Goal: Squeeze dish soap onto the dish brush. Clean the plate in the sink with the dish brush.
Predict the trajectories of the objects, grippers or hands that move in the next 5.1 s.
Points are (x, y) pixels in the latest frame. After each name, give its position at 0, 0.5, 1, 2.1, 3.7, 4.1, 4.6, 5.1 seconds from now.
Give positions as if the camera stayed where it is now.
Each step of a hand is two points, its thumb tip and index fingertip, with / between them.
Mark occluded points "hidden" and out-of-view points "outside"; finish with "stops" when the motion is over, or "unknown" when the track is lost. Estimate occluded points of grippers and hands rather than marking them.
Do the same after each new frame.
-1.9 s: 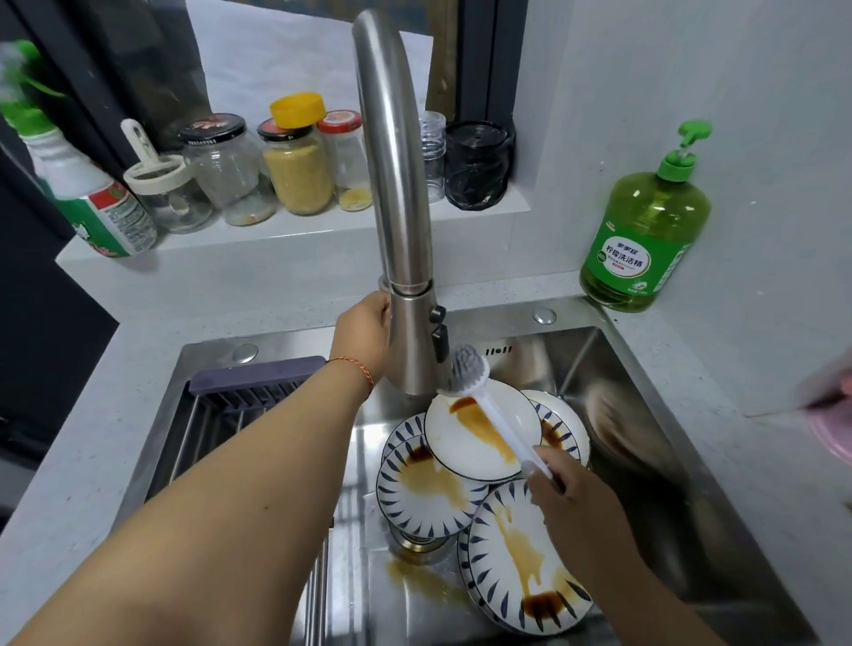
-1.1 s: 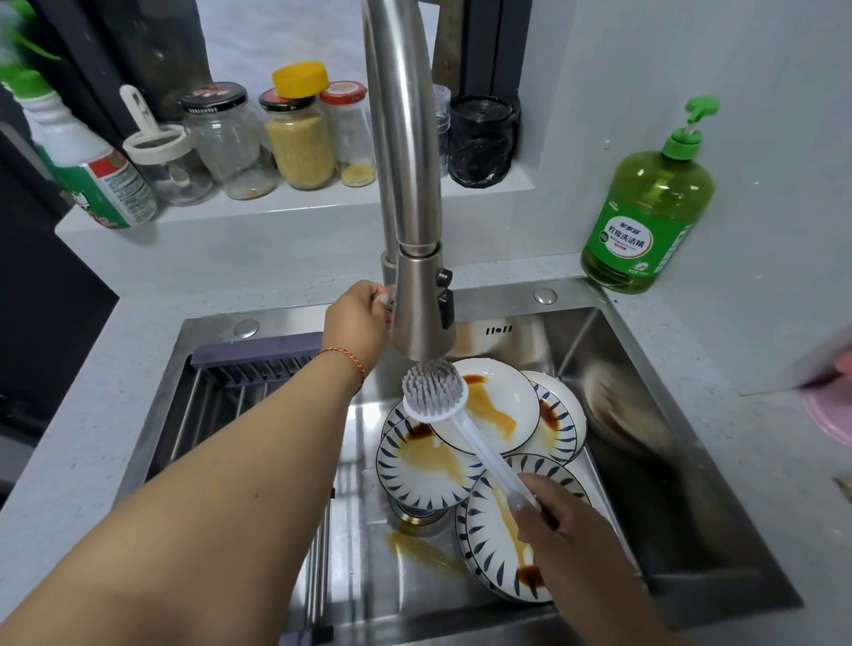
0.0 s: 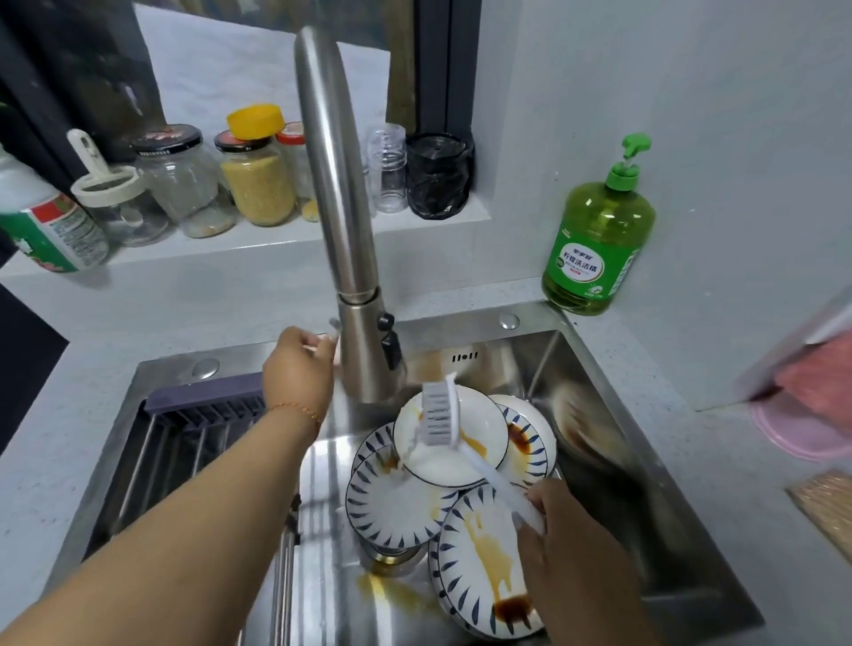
white dish brush: (490, 474) (650, 331) (623, 271) (627, 272) (569, 517) (532, 496) (455, 519) (490, 508)
white plate with black rim: (451, 436) (451, 436) (451, 436) (451, 436) (446, 437) (436, 465) (427, 528) (430, 528)
left hand: (321, 341)/(321, 354) (611, 178)/(624, 189) (642, 127)/(625, 125) (638, 138)/(617, 151) (432, 481)/(435, 473) (418, 522)/(399, 476) (400, 579)/(395, 528) (383, 564)/(385, 539)
right hand: (505, 502)/(518, 508) (653, 358)/(634, 360) (617, 279)/(604, 267) (620, 284)/(605, 269) (573, 531)/(555, 534) (547, 500)/(531, 498) (460, 524)/(443, 504) (499, 522)/(487, 509)

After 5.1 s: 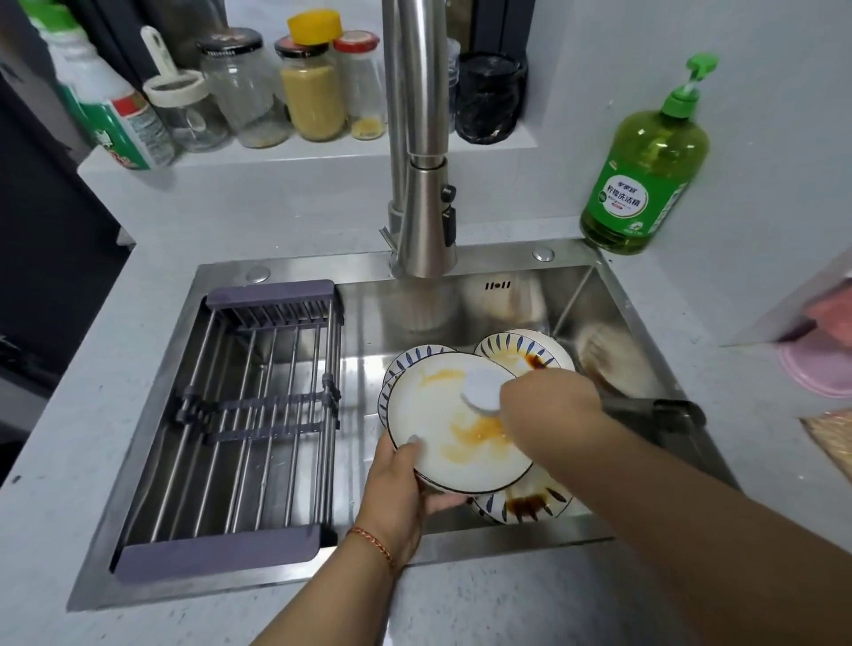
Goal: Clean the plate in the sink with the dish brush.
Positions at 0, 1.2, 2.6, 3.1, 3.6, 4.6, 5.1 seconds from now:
white dish brush: (519, 396) (482, 404) (497, 385) (475, 388) (484, 431) (540, 411) (543, 397)
white plate with black rim: (458, 422) (461, 414) (463, 415) (465, 409) (459, 401) (440, 392) (447, 396)
left hand: (419, 436)/(421, 419) (401, 395)/(423, 398) (405, 383)/(426, 386) (407, 377)/(431, 379) (395, 374)/(425, 385) (387, 376)/(403, 382) (391, 378)/(406, 382)
right hand: (527, 404)/(515, 399) (490, 412)/(462, 389) (503, 395)/(472, 359) (495, 398)/(450, 364) (507, 428)/(446, 407) (533, 409)/(522, 406) (538, 399)/(529, 397)

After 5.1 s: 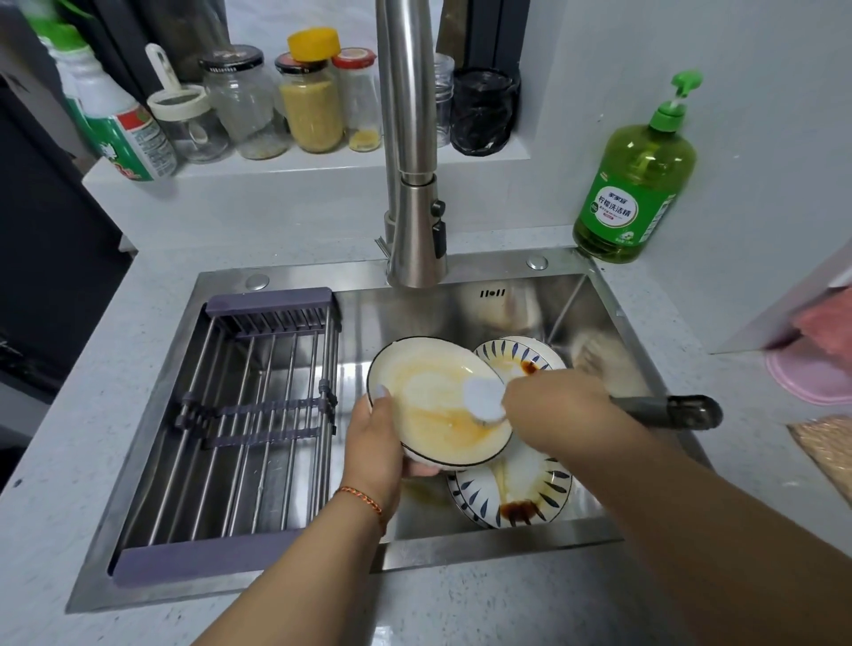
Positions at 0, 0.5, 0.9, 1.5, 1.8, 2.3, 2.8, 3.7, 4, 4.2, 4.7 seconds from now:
white dish brush: (532, 404) (505, 373) (460, 401) (521, 413) (517, 386) (517, 383) (515, 382) (515, 388) (516, 389) (532, 384) (526, 467)
white plate with black rim: (439, 402) (447, 401) (444, 402) (417, 399) (452, 422) (466, 424) (443, 401) (443, 407) (441, 410) (436, 406) (444, 406)
left hand: (385, 384)/(400, 388) (384, 384)/(406, 387) (381, 385)/(407, 390) (359, 381)/(383, 392) (399, 408)/(423, 425) (473, 466)/(453, 423) (438, 410)/(419, 393) (445, 408)/(431, 391) (443, 415)/(429, 397) (441, 409)/(417, 387) (443, 428)/(419, 402)
right hand: (528, 405)/(520, 403) (500, 382)/(493, 373) (478, 408)/(444, 401) (524, 447)/(511, 419) (501, 445)/(502, 406) (502, 443)/(506, 412) (529, 384)/(493, 344) (527, 395)/(480, 348) (534, 395)/(482, 341) (544, 394)/(507, 365) (482, 418)/(488, 425)

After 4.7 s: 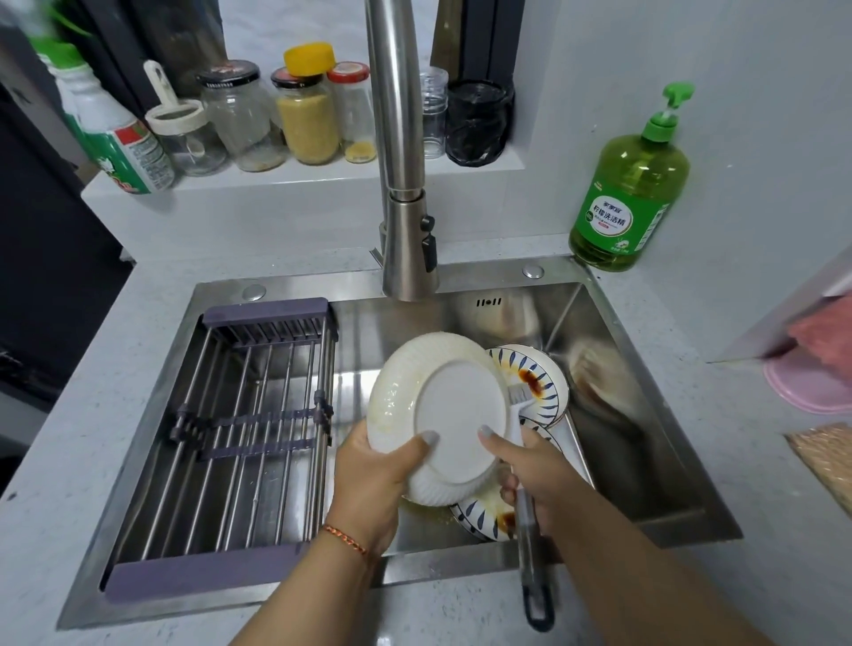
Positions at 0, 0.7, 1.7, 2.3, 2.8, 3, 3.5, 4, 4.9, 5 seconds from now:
white dish brush: (520, 480) (520, 392) (536, 386) (530, 417) (542, 478) (534, 420) (490, 415) (529, 394) (512, 438) (497, 443)
white plate with black rim: (438, 418) (428, 414) (430, 405) (417, 396) (438, 436) (442, 458) (425, 437) (430, 428) (390, 405) (401, 406)
left hand: (436, 441)/(412, 414) (438, 413)/(422, 383) (429, 412)/(413, 384) (416, 399)/(392, 373) (424, 424)/(400, 403) (433, 442)/(423, 406) (436, 433)/(419, 397) (431, 436)/(413, 396) (371, 399)/(359, 382) (388, 399)/(369, 382)
right hand: (476, 430)/(483, 437) (532, 393)/(495, 352) (538, 387)/(504, 363) (520, 416)/(500, 384) (484, 435)/(492, 414) (487, 439)/(490, 382) (489, 424)/(455, 371) (532, 396)/(502, 359) (512, 437)/(479, 391) (506, 438)/(467, 387)

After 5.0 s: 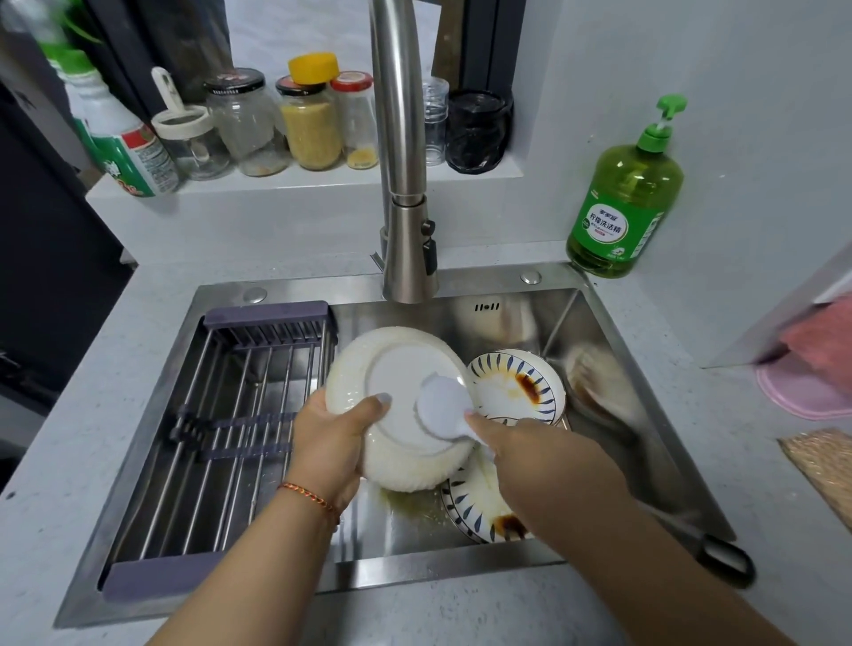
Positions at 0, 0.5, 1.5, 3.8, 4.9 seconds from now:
white dish brush: (495, 444) (499, 403) (482, 459) (524, 441) (553, 468)
white plate with black rim: (401, 408) (421, 416) (385, 411) (311, 275) (311, 279)
left hand: (388, 401)/(369, 384) (405, 410)/(396, 384) (374, 411)/(362, 381) (317, 321)/(329, 310) (414, 465)/(415, 463)
right hand: (504, 439)/(465, 388) (517, 418)/(475, 365) (486, 444)/(454, 416) (520, 453)/(507, 420) (550, 465)/(534, 424)

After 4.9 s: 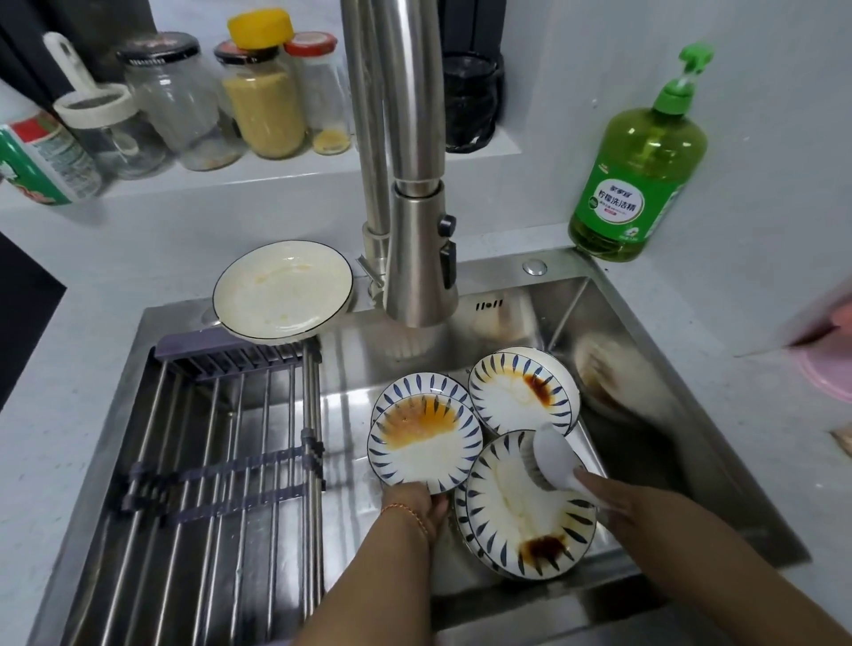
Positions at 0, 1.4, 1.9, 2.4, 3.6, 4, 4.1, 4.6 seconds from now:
white dish brush: (599, 498) (524, 439) (491, 460) (484, 475) (518, 442) (479, 492) (489, 454) (483, 494)
blue-striped plate: (425, 442) (466, 479) (463, 473) (459, 474) (460, 478) (455, 478) (464, 484) (455, 479)
left hand: (424, 494)/(423, 489) (399, 481)/(415, 459) (409, 484)/(417, 459) (399, 483)/(420, 465) (392, 482)/(409, 461) (383, 487)/(409, 467) stops
right hand: (595, 495)/(568, 445) (532, 443)/(507, 427) (501, 467)/(466, 437) (492, 488)/(462, 458) (523, 448)/(498, 429) (494, 497)/(451, 474) (509, 462)/(462, 435) (505, 500)/(456, 476)

